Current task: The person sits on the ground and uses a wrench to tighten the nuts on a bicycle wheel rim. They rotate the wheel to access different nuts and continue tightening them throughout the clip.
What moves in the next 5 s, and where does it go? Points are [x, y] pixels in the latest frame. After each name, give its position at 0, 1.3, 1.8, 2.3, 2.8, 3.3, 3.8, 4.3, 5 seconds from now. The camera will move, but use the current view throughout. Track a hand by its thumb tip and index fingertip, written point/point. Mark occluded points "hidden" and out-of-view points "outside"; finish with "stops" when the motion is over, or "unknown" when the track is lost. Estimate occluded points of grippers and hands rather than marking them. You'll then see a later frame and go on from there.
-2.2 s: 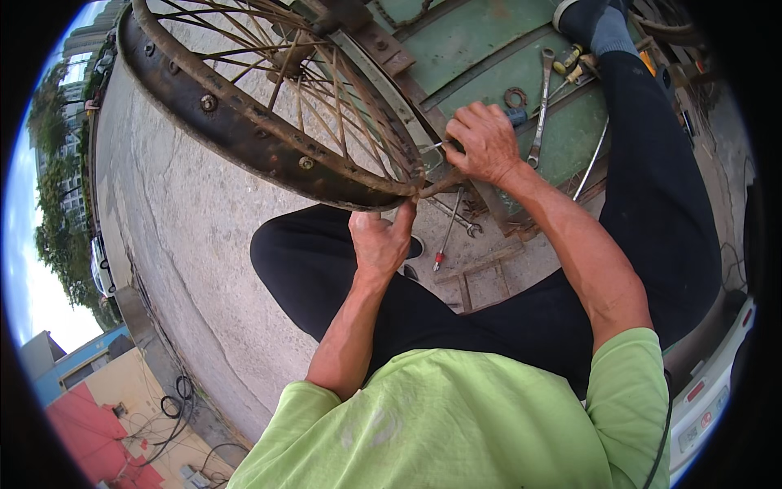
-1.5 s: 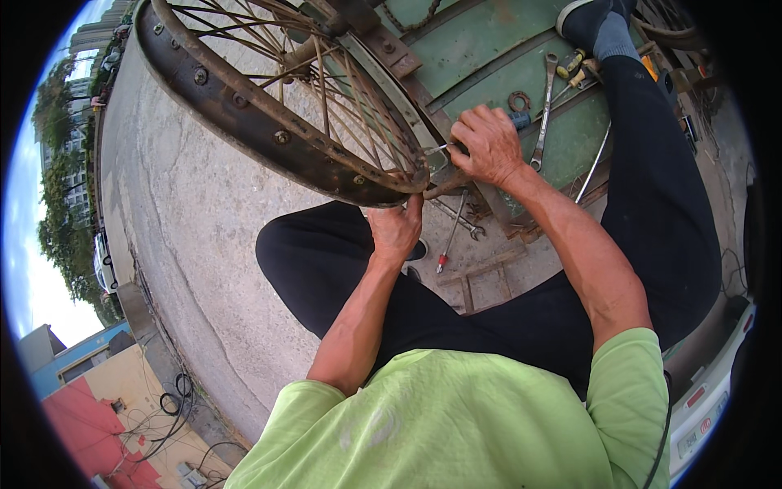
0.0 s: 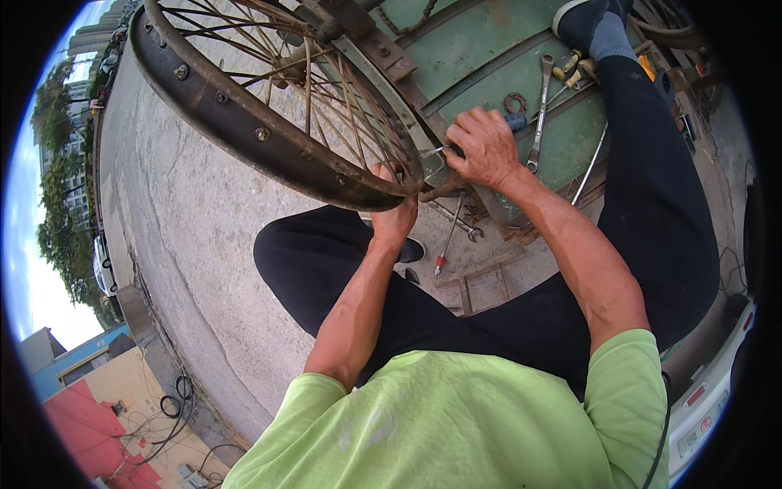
rusty spoked wheel rim without tire: [286, 76] [288, 76] [287, 75] [289, 76] [285, 80] [289, 97] [271, 97] [315, 64] [309, 96]
left hand: [412, 179]/[404, 169] [414, 181]/[408, 172] [412, 197]/[407, 187] [393, 197]/[383, 192] [356, 182]/[348, 171] [329, 145]/[336, 127] [345, 157]/[350, 141] [336, 147]/[353, 148] [423, 204]/[419, 206]
right hand: [452, 150]/[459, 140] [452, 150]/[460, 140] [452, 150]/[459, 140] [453, 149]/[459, 139] [452, 151]/[458, 141] [452, 141]/[458, 129] [310, 140]/[333, 118] [349, 124]/[366, 115] [373, 124]/[374, 100]

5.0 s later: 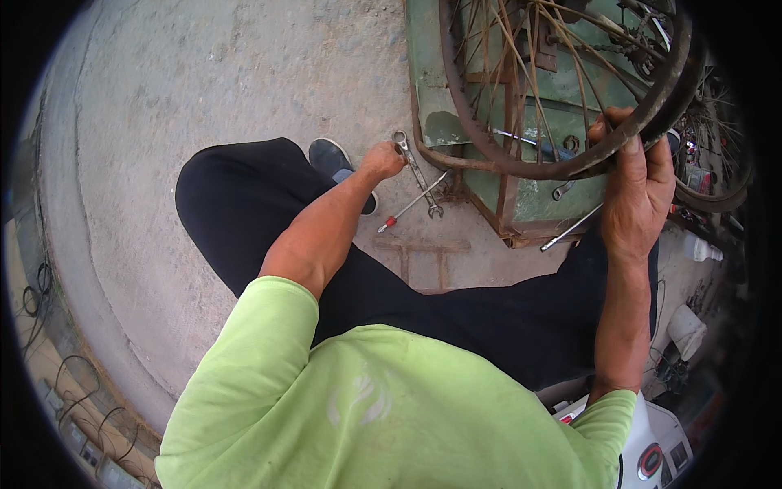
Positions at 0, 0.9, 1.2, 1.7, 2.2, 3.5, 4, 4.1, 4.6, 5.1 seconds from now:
rusty spoked wheel rim without tire: [565, 37] [582, 56] [579, 29] [570, 7] [568, 5] [580, 21] [578, 13] [578, 13] [583, 9] outside
small ring-shaped spoke wrench: [571, 144] hidden hidden hidden [537, 209] [462, 119] [462, 118] [463, 118] [470, 116] [463, 127]
left hand: [407, 160]/[397, 159] [527, 208]/[520, 195] [581, 159]/[578, 144] [582, 149]/[585, 137] [534, 213]/[540, 196] [456, 107]/[459, 106] [457, 99]/[461, 110] [458, 97]/[461, 107] [472, 86]/[462, 105] [482, 107]/[477, 109]
right hand: [628, 135]/[612, 106] [605, 127]/[588, 100] [603, 137]/[590, 114] [604, 141]/[591, 118] [598, 139]/[584, 118] [574, 158]/[564, 136] [575, 156]/[565, 135] [576, 156]/[566, 134] [581, 152]/[570, 133] [577, 145]/[567, 129]

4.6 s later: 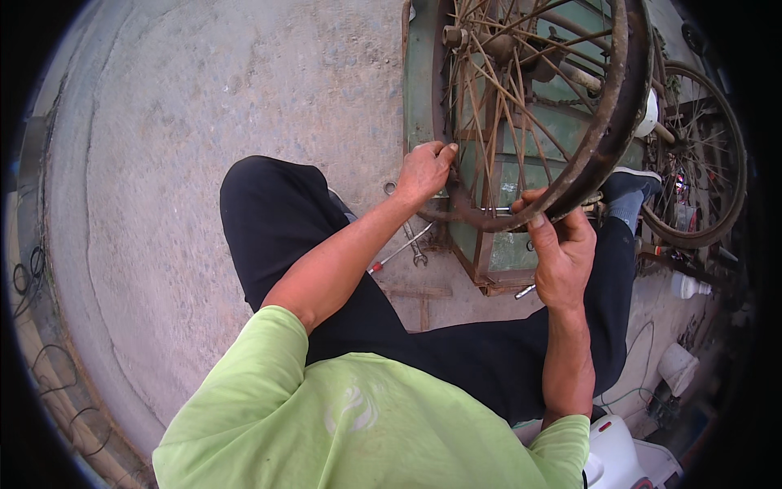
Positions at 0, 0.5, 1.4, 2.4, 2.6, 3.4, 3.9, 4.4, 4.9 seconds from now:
rusty spoked wheel rim without tire: [541, 79] [523, 43] [533, 39] [511, 37] [496, 33] [503, 40] [526, 81] stops
small ring-shaped spoke wrench: [451, 175] [443, 186] [462, 199] [474, 197] [470, 194] [466, 199] [467, 209] [471, 200] [463, 196]
left hand: [453, 148]/[443, 165] [459, 168]/[458, 169] [470, 187]/[472, 182] [487, 192]/[480, 188] [483, 194]/[469, 173] [485, 199]/[478, 183] [487, 203]/[471, 198] [490, 202]/[469, 184] [479, 203]/[461, 186]
right hand: [528, 214]/[522, 197] [523, 209]/[518, 194] [587, 119]/[560, 126] [604, 102]/[572, 103] [602, 104]/[571, 102] [610, 103]/[574, 102] [619, 80]/[573, 77] [622, 101]/[571, 92] [605, 135]/[558, 124]

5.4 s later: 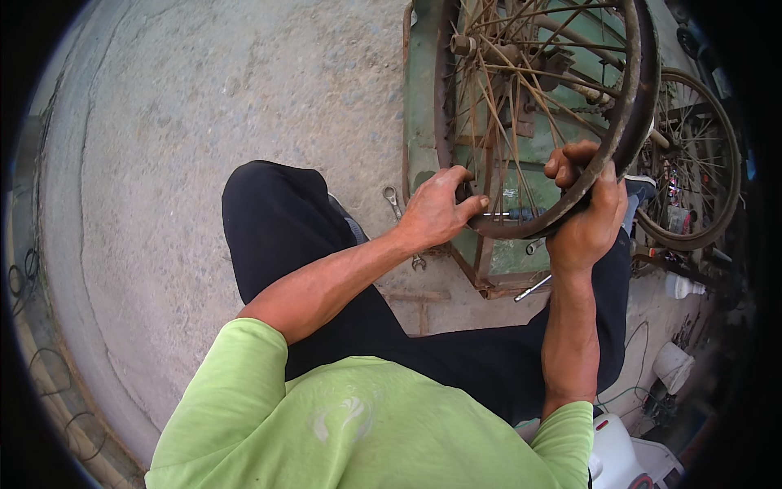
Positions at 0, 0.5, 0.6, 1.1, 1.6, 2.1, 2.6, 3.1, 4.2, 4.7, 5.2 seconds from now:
small ring-shaped spoke wrench: [466, 193] [461, 188] [463, 186] [488, 203] [491, 206] [474, 196] [474, 186] hidden [503, 201] [481, 188] [476, 190]
left hand: [485, 198]/[463, 182] [481, 197]/[462, 177] [481, 197]/[463, 177] [500, 204]/[497, 196] [508, 206]/[490, 199] [492, 194]/[467, 191] [483, 185]/[457, 175] [482, 183]/[450, 177] [520, 203]/[508, 185] [491, 193]/[465, 169] [485, 187]/[458, 176]
right hand: [608, 163]/[568, 143] [590, 183]/[552, 166] [588, 186]/[549, 170] [642, 100]/[588, 84] [648, 88]/[594, 71] [604, 151]/[563, 133] [584, 162]/[550, 145] [580, 159]/[546, 143] [648, 70]/[601, 62] [596, 164]/[562, 144] [574, 188]/[546, 163]

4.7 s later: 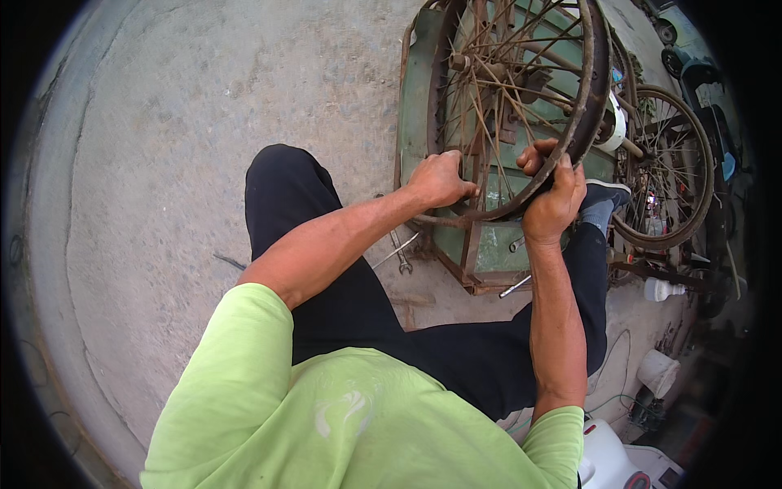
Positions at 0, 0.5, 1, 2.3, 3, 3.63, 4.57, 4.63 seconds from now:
small ring-shaped spoke wrench: [468, 189] [464, 191] [460, 192] [464, 198] [478, 192] [493, 198] hidden hidden
left hand: [478, 193]/[454, 173] [472, 189]/[447, 180] [462, 178]/[455, 196] [477, 184]/[466, 201] [485, 191]/[483, 184] [505, 198]/[492, 193] [471, 189]/[453, 175] [473, 190]/[454, 176]
right hand: [566, 154]/[539, 142] [549, 175]/[525, 158] [566, 161]/[538, 148] [552, 177]/[527, 165] [564, 164]/[536, 153] [580, 146]/[552, 136] [527, 194]/[505, 175] [527, 192]/[507, 174]

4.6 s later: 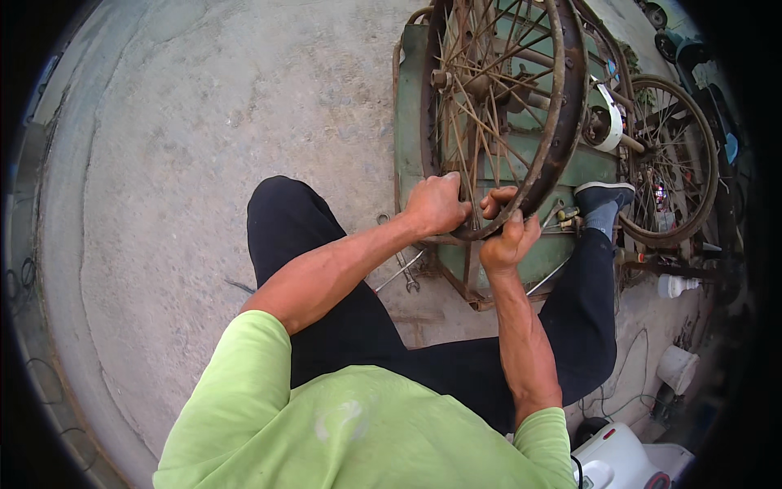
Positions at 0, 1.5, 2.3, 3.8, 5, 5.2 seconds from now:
small ring-shaped spoke wrench: hidden [480, 213] [473, 214] [462, 214] [464, 218] [468, 219]
left hand: [468, 207]/[449, 194] [494, 214]/[482, 204] [467, 209]/[465, 212] [474, 201]/[462, 207] [474, 207]/[451, 209] [474, 208]/[449, 204]
right hand: [516, 208]/[496, 190] [557, 157]/[530, 149] [540, 188]/[519, 177] [500, 225]/[494, 209] [486, 226]/[484, 209] [484, 227]/[483, 211]

